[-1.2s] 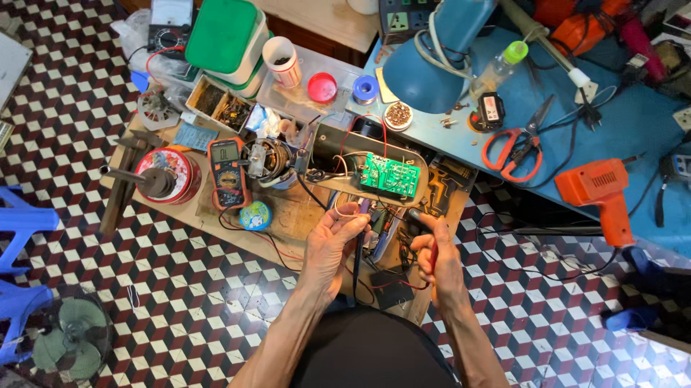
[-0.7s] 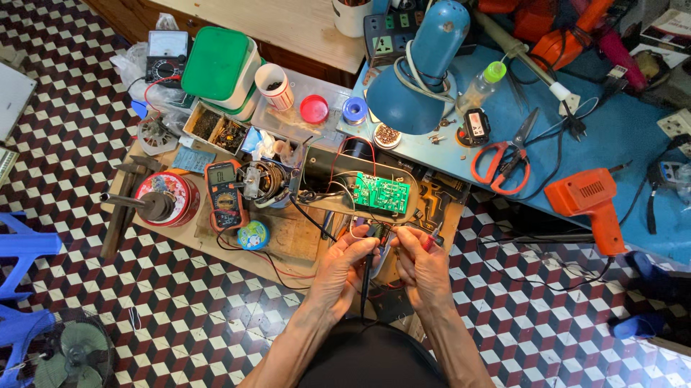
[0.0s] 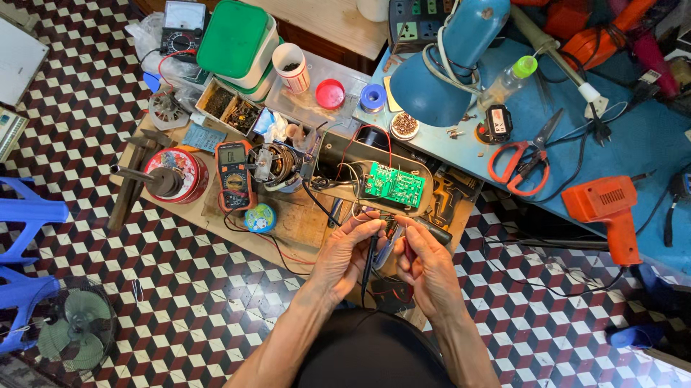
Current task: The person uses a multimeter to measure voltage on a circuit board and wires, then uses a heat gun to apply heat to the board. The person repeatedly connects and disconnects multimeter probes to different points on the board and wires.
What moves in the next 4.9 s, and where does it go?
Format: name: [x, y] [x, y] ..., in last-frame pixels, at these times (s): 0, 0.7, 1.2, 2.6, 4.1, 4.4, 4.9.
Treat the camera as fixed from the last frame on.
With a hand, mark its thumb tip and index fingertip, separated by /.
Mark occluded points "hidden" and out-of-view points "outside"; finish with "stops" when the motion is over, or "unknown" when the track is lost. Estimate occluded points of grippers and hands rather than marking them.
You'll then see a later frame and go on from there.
red multimeter probe: [408, 248] [400, 251] [395, 241] hidden hidden [410, 270] [411, 255]
right hand: [416, 230]/[397, 219] [403, 233]/[392, 224] [399, 222]/[388, 215] [417, 196]/[412, 201] [434, 225]/[420, 212] [414, 239]/[400, 234] [414, 230]/[403, 217]

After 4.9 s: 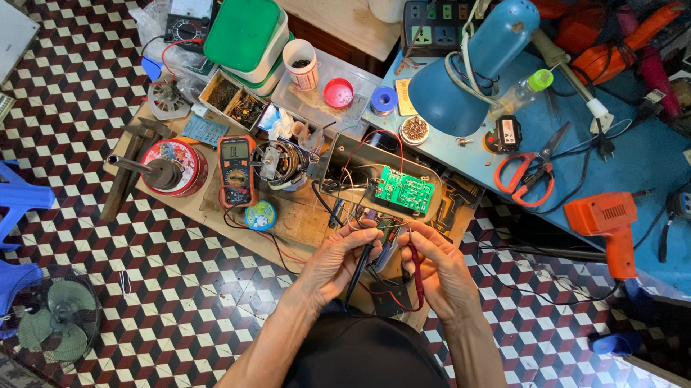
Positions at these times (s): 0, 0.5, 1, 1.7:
right hand: [420, 237]/[409, 223] [421, 234]/[411, 226] [418, 234]/[408, 226] [412, 225]/[403, 218]

